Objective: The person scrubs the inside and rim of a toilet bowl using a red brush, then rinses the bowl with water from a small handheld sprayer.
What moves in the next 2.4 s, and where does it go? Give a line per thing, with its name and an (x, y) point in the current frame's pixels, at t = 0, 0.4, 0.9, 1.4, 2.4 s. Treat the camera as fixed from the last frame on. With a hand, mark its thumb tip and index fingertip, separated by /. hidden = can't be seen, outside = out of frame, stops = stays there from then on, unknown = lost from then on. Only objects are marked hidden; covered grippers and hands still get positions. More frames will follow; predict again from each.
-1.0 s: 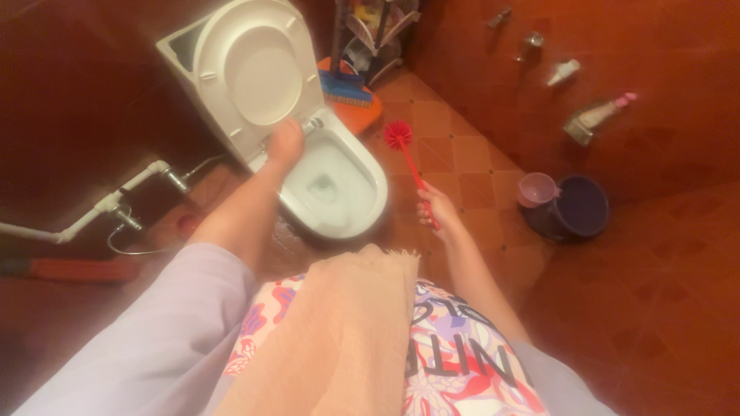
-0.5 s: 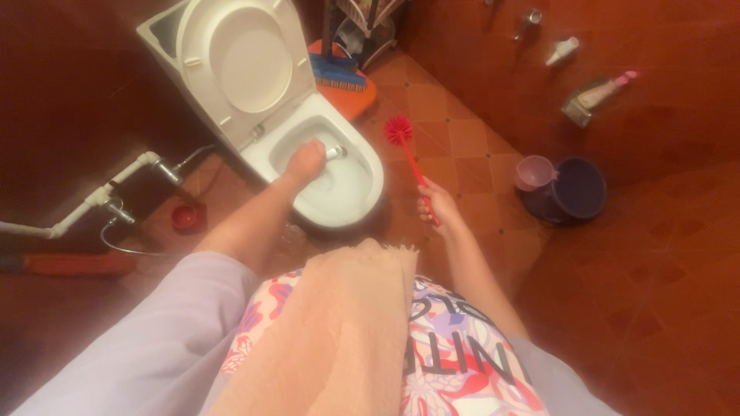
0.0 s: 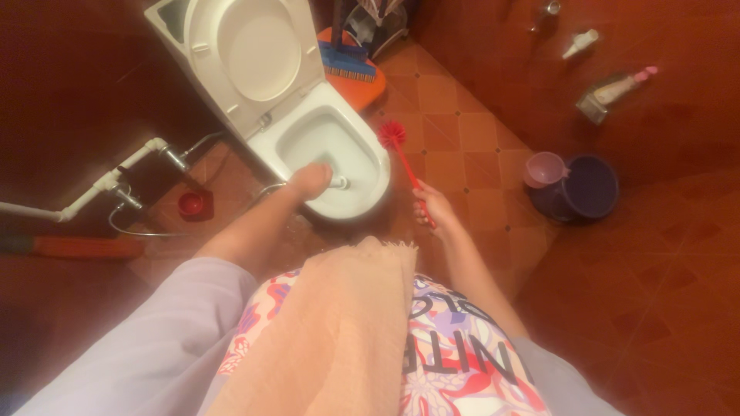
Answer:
red toilet brush: (408, 169) (394, 173) (395, 173) (368, 181) (340, 109)
small handheld sprayer: (332, 181) (294, 174) (278, 158) (296, 168) (289, 123)
left hand: (325, 175)/(322, 174) (289, 170)/(287, 170) (272, 143)/(269, 159) (287, 164)/(284, 168) (275, 126)/(275, 116)
right hand: (417, 192)/(417, 179) (404, 195)/(400, 182) (405, 195)/(403, 182) (381, 206)/(376, 193) (343, 117)/(338, 121)

